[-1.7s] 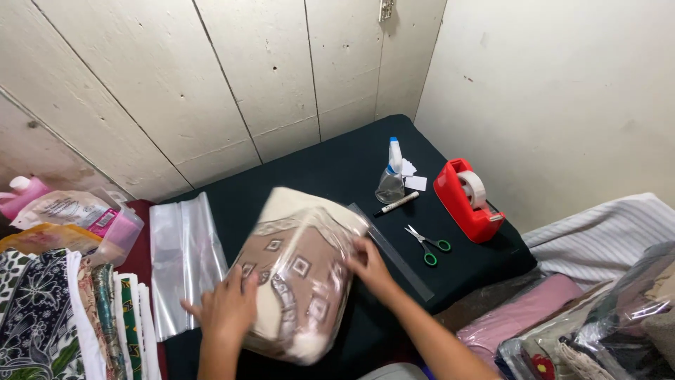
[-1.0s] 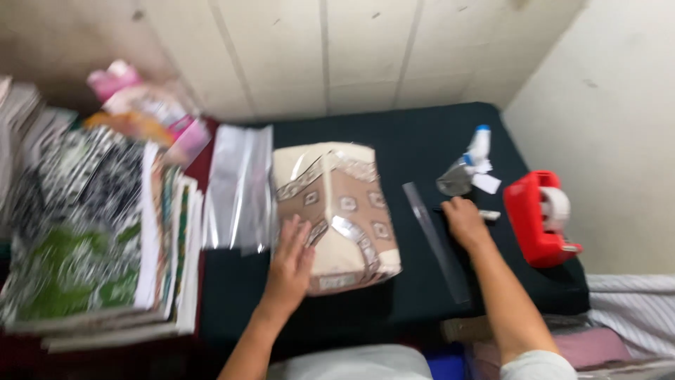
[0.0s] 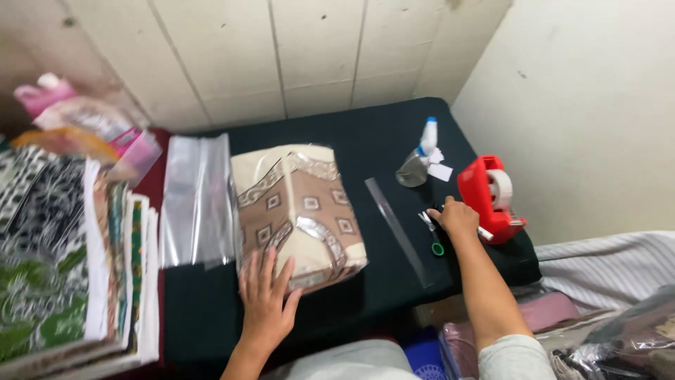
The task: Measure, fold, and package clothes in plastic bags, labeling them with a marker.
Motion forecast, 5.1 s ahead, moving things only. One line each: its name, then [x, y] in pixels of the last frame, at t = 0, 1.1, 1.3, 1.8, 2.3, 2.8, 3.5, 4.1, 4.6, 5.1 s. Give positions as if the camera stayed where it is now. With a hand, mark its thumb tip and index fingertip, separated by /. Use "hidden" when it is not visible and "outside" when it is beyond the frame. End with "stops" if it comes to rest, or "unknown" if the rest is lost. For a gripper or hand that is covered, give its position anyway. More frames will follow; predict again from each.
white marker: [477, 228] [433, 193] [417, 211] [360, 272] [410, 288] [381, 262] [342, 275] [344, 273] [348, 272] [355, 272]
white paper label: [440, 172] [416, 183] [381, 222] [299, 280] [318, 261] [316, 287] [317, 283] stops
left hand: [299, 291]/[290, 259] [302, 293]/[288, 258] [300, 271]/[295, 253] [293, 281]/[294, 269] [313, 269]/[318, 265] [321, 309]/[319, 293] [327, 315]/[325, 295] stops
right hand: [432, 208]/[450, 206] [416, 193]/[423, 195] [380, 221]/[378, 211] [362, 263]/[352, 228] [415, 270]/[407, 248] [367, 266]/[360, 259] [330, 281]/[333, 278] [333, 279]/[335, 278] [336, 276]/[337, 275] [340, 276]/[343, 278]

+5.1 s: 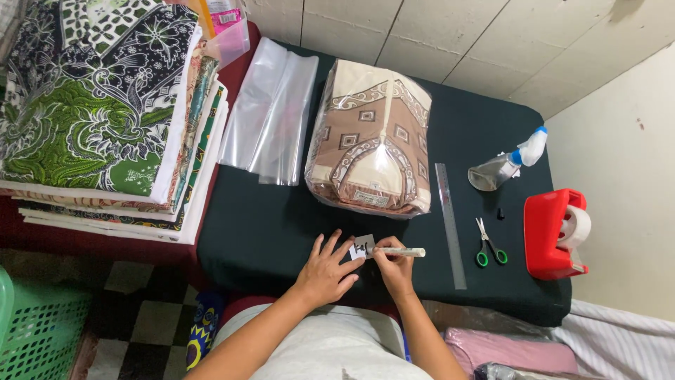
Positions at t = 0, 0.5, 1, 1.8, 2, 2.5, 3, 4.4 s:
white marker: [399, 251] [401, 252] [466, 263] [504, 222] [500, 216] [479, 237] [387, 290] [420, 273]
black marker cap: [500, 212] [500, 212] [500, 212] hidden hidden hidden [365, 269] hidden
left hand: [356, 279]/[363, 260] [356, 280]/[363, 261] [354, 279]/[362, 263] [350, 276]/[356, 261] [347, 269]/[354, 255] [347, 264]/[353, 255] [355, 262]/[364, 254] [353, 253]/[362, 245]
right hand: [375, 249]/[377, 251] [379, 247]/[380, 248] [455, 245]/[461, 237] [498, 218]/[507, 209] [493, 215]/[507, 203] [465, 227]/[475, 222] [372, 277]/[371, 264] [401, 264]/[396, 256]

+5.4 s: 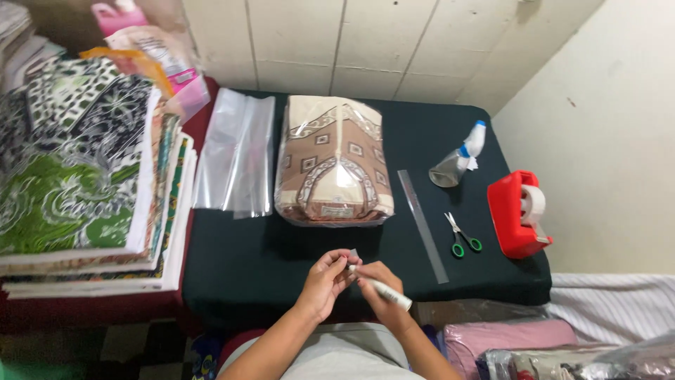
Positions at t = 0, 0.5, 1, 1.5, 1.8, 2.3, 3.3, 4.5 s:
white marker: [384, 289] [407, 247] stops
white paper label: [352, 258] [346, 267] [355, 267] [346, 219] [342, 216] [342, 212] [336, 218] [336, 215]
left hand: [341, 257]/[346, 254] [337, 267]/[332, 250] [347, 261]/[347, 257] [327, 229]/[333, 215] stops
right hand: [361, 281]/[358, 271] [418, 248]/[413, 228] [363, 261]/[363, 256] [359, 228]/[358, 227] [352, 226]/[351, 225] [380, 226]/[378, 227] [525, 233]/[523, 236] [537, 246]/[537, 246]

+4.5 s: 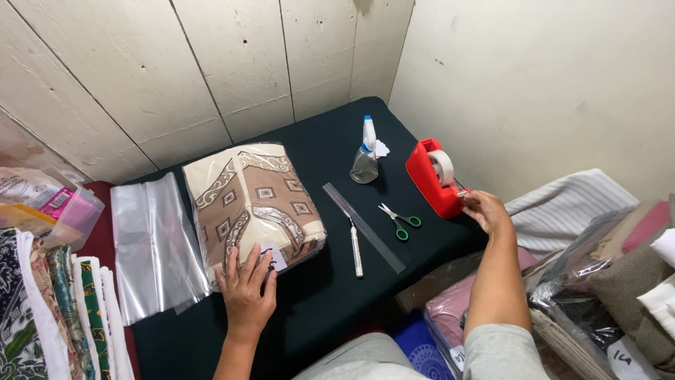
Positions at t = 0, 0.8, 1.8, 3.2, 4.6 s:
left hand: [274, 274]/[269, 253] [280, 272]/[275, 253] [287, 274]/[276, 248] [288, 276]/[284, 245] [284, 314]/[286, 296]
right hand: [469, 194]/[469, 195] [475, 197]/[473, 196] [423, 176]/[421, 170] [276, 246]/[265, 209] [340, 175]/[349, 151]

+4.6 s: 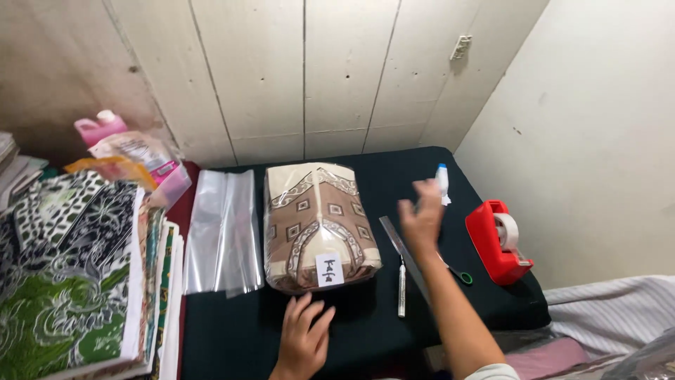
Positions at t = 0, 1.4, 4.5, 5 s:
clear spray bottle with white and blue nozzle: [441, 182] [319, 335] [238, 324] [238, 324]
green-handled scissors: [459, 274] [459, 274] [413, 332] outside
small stack of white paper slips: [446, 199] [446, 199] [414, 297] outside
left hand: [324, 328]/[330, 310] [327, 356]/[304, 330] [393, 372]/[384, 328] outside
right hand: [402, 206]/[417, 186] [315, 363]/[322, 320] [402, 316]/[397, 306] outside

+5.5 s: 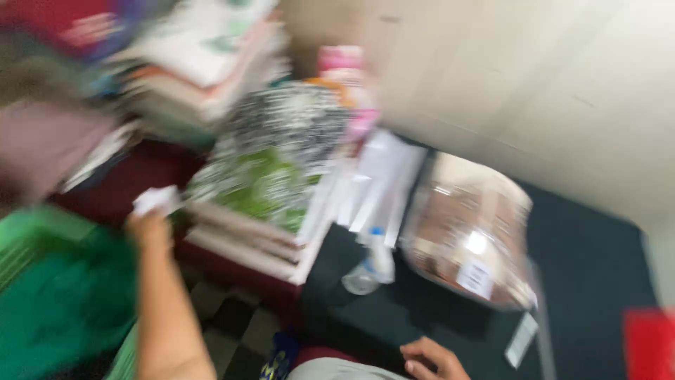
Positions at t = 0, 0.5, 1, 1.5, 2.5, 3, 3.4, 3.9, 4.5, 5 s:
brown patterned cloth bundle in plastic bag: [469, 229] [469, 229] [472, 234] [455, 225] [511, 226] [514, 231] [513, 229] [514, 217] [495, 223] [491, 220]
white marker: [521, 340] [521, 340] [521, 340] [525, 343] [533, 351] [520, 327] [510, 295] stops
long clear plastic strip: [543, 322] [543, 322] [543, 322] [543, 322] [534, 330] [529, 335] [664, 310] stops
right hand: [409, 364]/[405, 352] [527, 329]/[539, 316] [473, 234]/[493, 215] [516, 258]/[515, 246] [510, 320]/[519, 312] [481, 311]/[490, 308] [567, 298]/[561, 283] [575, 272]/[582, 269] [560, 277]/[576, 276] [591, 267]/[607, 256]

